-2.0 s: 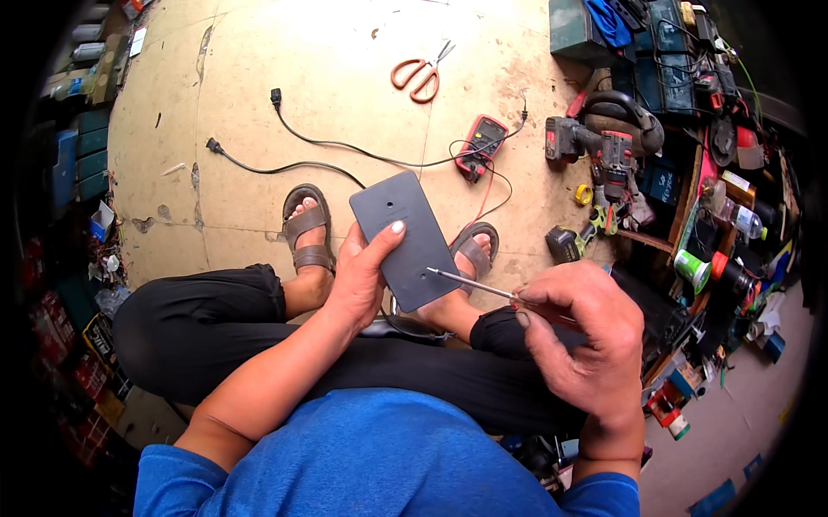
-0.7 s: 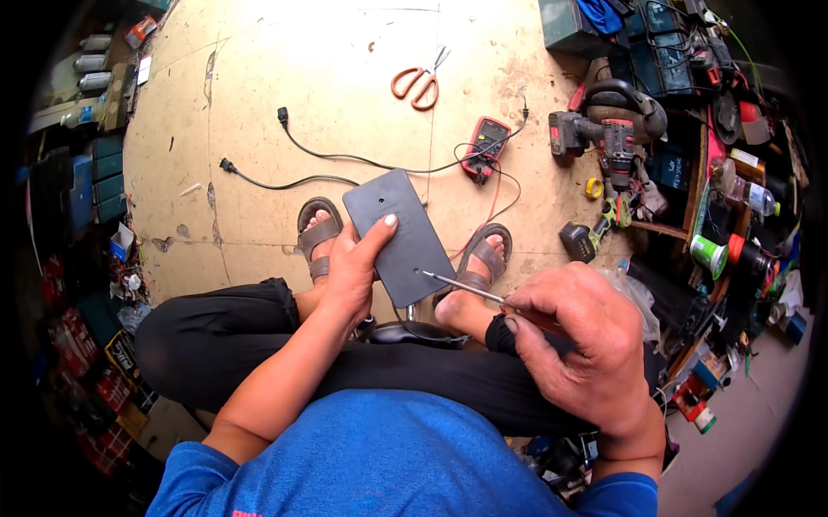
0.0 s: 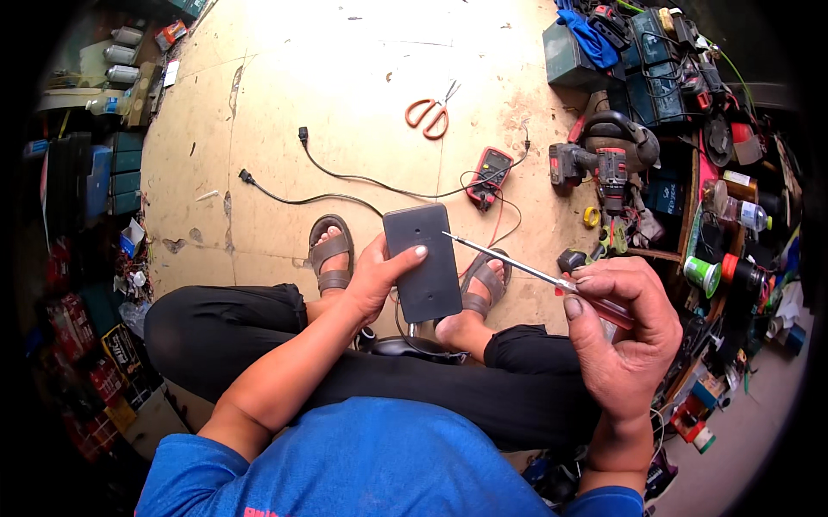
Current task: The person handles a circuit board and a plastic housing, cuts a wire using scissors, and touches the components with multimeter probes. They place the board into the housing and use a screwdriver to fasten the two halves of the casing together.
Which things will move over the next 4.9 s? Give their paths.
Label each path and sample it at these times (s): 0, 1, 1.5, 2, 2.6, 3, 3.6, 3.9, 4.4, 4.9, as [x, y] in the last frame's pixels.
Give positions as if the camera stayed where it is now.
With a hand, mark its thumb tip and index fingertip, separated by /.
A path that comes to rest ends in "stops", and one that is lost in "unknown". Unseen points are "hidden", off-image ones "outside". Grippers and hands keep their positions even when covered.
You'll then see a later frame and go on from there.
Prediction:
black plastic housing base: [423, 262] [438, 285] [438, 285] [413, 229] [368, 186] [415, 238] [434, 282] [444, 269] [451, 266] [461, 248]
black housing lid with teal trim: hidden hidden hidden [382, 230] [328, 195] [355, 228] [397, 275] [405, 264] [412, 264] [412, 250]
red-handled screwdriver: [559, 283] [502, 268] [498, 274] [492, 277] [507, 276] [478, 232] [485, 260] [484, 254] [481, 262] hidden
left hand: [424, 248]/[423, 236] [439, 269]/[438, 260] [444, 276]/[433, 256] [426, 250]/[391, 229] [391, 207]/[342, 187] [427, 235]/[390, 205] [450, 325]/[460, 240] [459, 301]/[448, 240] [466, 286]/[445, 248] [462, 263]/[416, 229]
right hand: [573, 302]/[587, 285] [516, 289]/[514, 269] [508, 299]/[505, 279] [498, 279]/[498, 262] [517, 291]/[503, 258] [418, 294]/[474, 204] [434, 330]/[449, 225] [437, 309]/[444, 227] [441, 305]/[439, 240] [447, 294]/[439, 230]

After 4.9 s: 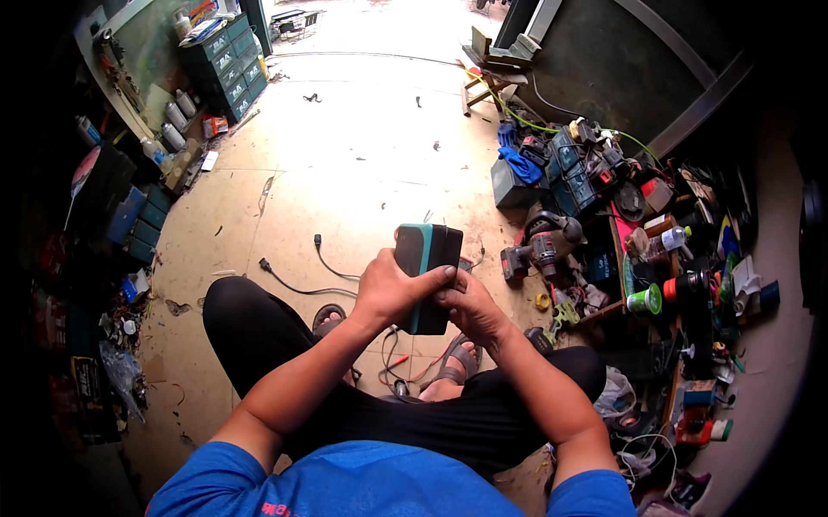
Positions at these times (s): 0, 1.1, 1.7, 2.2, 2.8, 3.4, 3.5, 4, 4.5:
black housing lid with teal trim: [414, 274] [399, 261] [409, 273] [406, 272] [405, 270] [405, 281] [402, 283] [401, 290] [398, 293]
red-handled screwdriver: hidden [481, 258] [473, 265] [474, 259] [460, 260] [473, 256] [474, 255] [461, 259] [470, 260]
left hand: [444, 270]/[415, 269] [401, 228]/[423, 245] [417, 244]/[425, 261] [416, 244]/[427, 258] [412, 243]/[422, 256] [374, 233]/[422, 243] [372, 236]/[421, 244] [387, 240]/[426, 247] [384, 243]/[428, 248]
right hand: [437, 294]/[428, 270] [471, 273]/[456, 254] [436, 277]/[454, 262] [441, 272]/[465, 255] [438, 278]/[455, 261] [441, 274]/[455, 256] [442, 274]/[456, 257] [440, 282]/[457, 259] [442, 282]/[459, 266]

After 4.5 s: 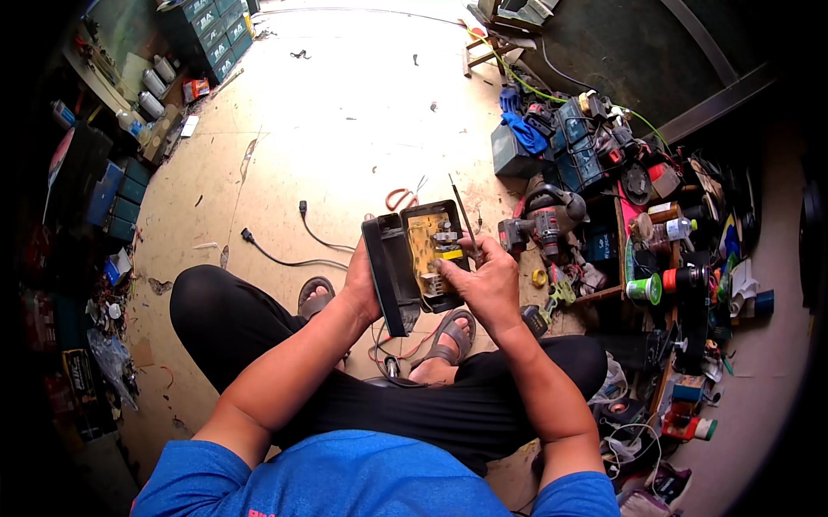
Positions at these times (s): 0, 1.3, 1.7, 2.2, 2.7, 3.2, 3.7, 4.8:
right hand: [440, 264]/[459, 246] [453, 266]/[461, 245] stops

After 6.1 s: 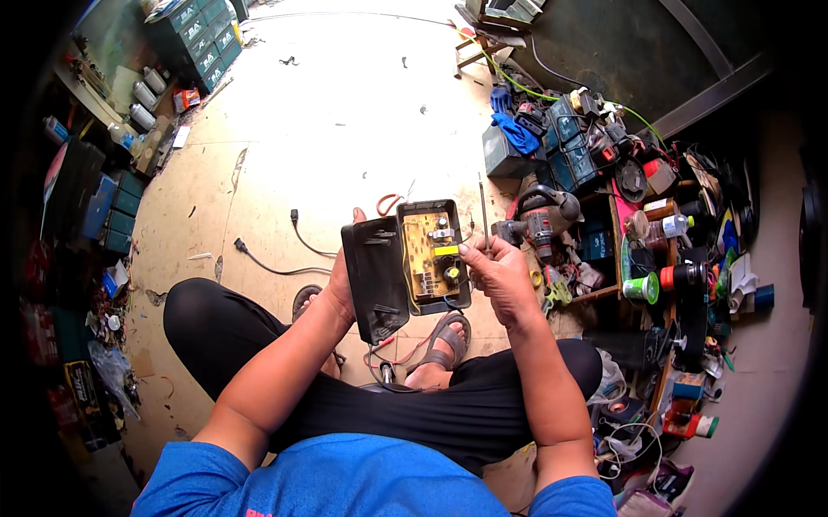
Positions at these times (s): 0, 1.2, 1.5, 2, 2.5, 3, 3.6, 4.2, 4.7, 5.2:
black plastic housing base: [435, 257] [430, 268] [428, 272] [430, 266] [423, 270] [421, 269] [421, 270] [339, 221] [157, 307] [178, 329]
black housing lid with teal trim: [375, 278] [401, 264] [396, 265] [400, 263] [399, 263] [399, 260] [398, 260] [296, 217] [97, 318] [121, 337]
red-handled screwdriver: [486, 240] [465, 256] [459, 256] [458, 254] [450, 256] [447, 256] [449, 260] [438, 253] [351, 283] [349, 280]
left hand: [355, 208]/[415, 219] [419, 252]/[408, 237] [424, 260]/[411, 245] [417, 252]/[399, 229] [416, 251]/[398, 232] [405, 233]/[405, 253] [409, 239]/[405, 253] [276, 183]/[323, 194] [63, 281]/[192, 247] [75, 289]/[214, 269]
right hand: [461, 247]/[471, 252] [437, 254]/[447, 260] [433, 255]/[443, 263] [434, 253]/[442, 258] [428, 249]/[433, 262] [423, 251]/[430, 260] [413, 262]/[427, 253] [425, 272]/[416, 241] [357, 305]/[357, 280] [356, 301]/[355, 278]

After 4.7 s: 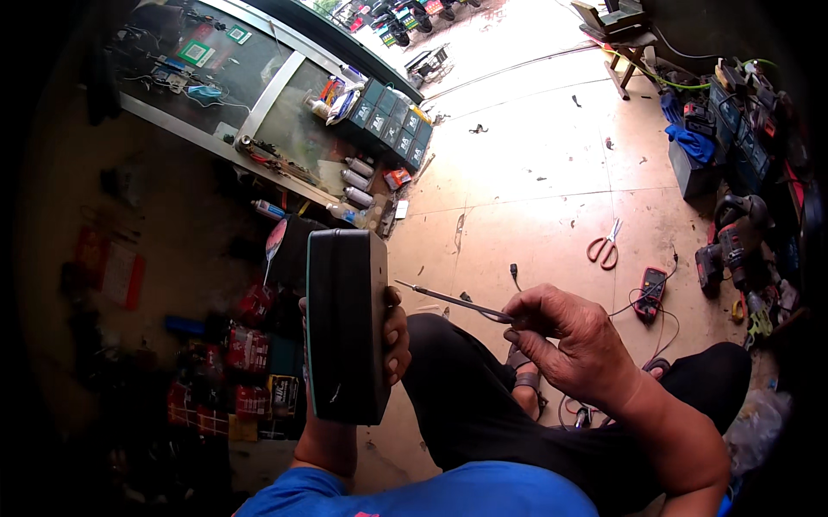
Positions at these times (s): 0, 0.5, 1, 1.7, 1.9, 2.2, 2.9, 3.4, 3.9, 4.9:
black plastic housing base: [364, 326] [377, 341] [394, 339] [444, 317] [465, 304] [502, 276] [536, 268] [537, 277] [542, 279] [542, 287]
black housing lid with teal trim: [317, 326] [332, 339] [355, 334] [406, 317] [426, 304] [463, 271] [503, 266] [504, 274] [511, 279] [513, 284]
red-handled screwdriver: [510, 319] [511, 317] [531, 306] [562, 280] [576, 271] [605, 250] [618, 258] [620, 264] [626, 270] [625, 269]
left hand: [295, 304]/[393, 292] [303, 310]/[409, 307] [325, 303]/[430, 309] [376, 290]/[469, 291] [399, 277]/[488, 278] [437, 242]/[516, 248] [478, 242]/[542, 255] [484, 243]/[546, 256] [492, 250]/[546, 266] [493, 260]/[552, 279]
right hand: [515, 337]/[515, 317] [516, 334]/[515, 316] [533, 324]/[529, 296] [582, 264]/[571, 265] [599, 251]/[581, 254] [622, 244]/[607, 238] [637, 245]/[623, 245] [641, 252]/[627, 247] [641, 254]/[626, 254] [637, 260]/[628, 250]

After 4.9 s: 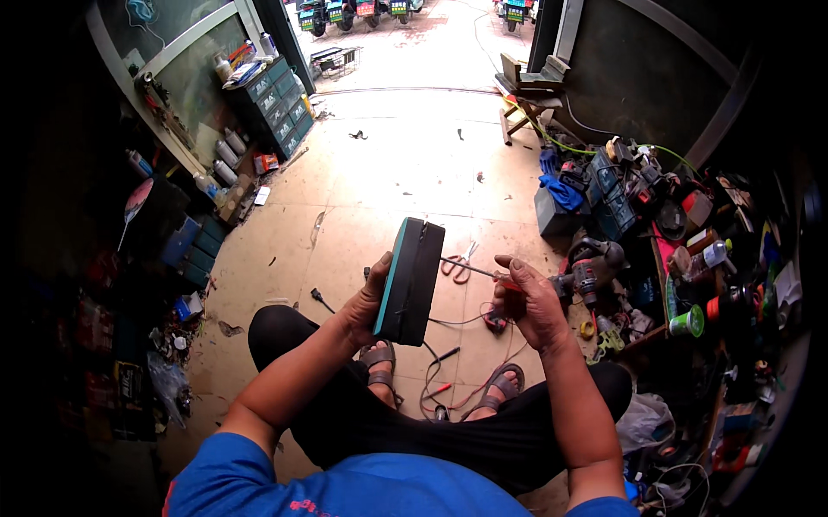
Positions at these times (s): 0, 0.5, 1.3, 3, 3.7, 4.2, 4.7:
black plastic housing base: [420, 283] [409, 276] [409, 289] [418, 268] [421, 266] [423, 268] [419, 261]
black housing lid with teal trim: [393, 278] [384, 269] [387, 278] [392, 272] [394, 269] [398, 271] [396, 258]
red-handled screwdriver: [497, 277] [500, 279] [480, 298] [473, 314] [470, 302] [468, 303] [481, 307]
left hand: [380, 252]/[427, 279] [379, 245]/[428, 271] [413, 302]/[403, 275] [419, 291]/[406, 259] [422, 288]/[409, 256] [425, 289]/[411, 255] [423, 281]/[405, 255]
right hand: [510, 270]/[500, 262] [511, 270]/[496, 276] [485, 307]/[487, 296] [473, 321]/[463, 310] [471, 312]/[461, 306] [479, 302]/[460, 305] [485, 303]/[476, 314]

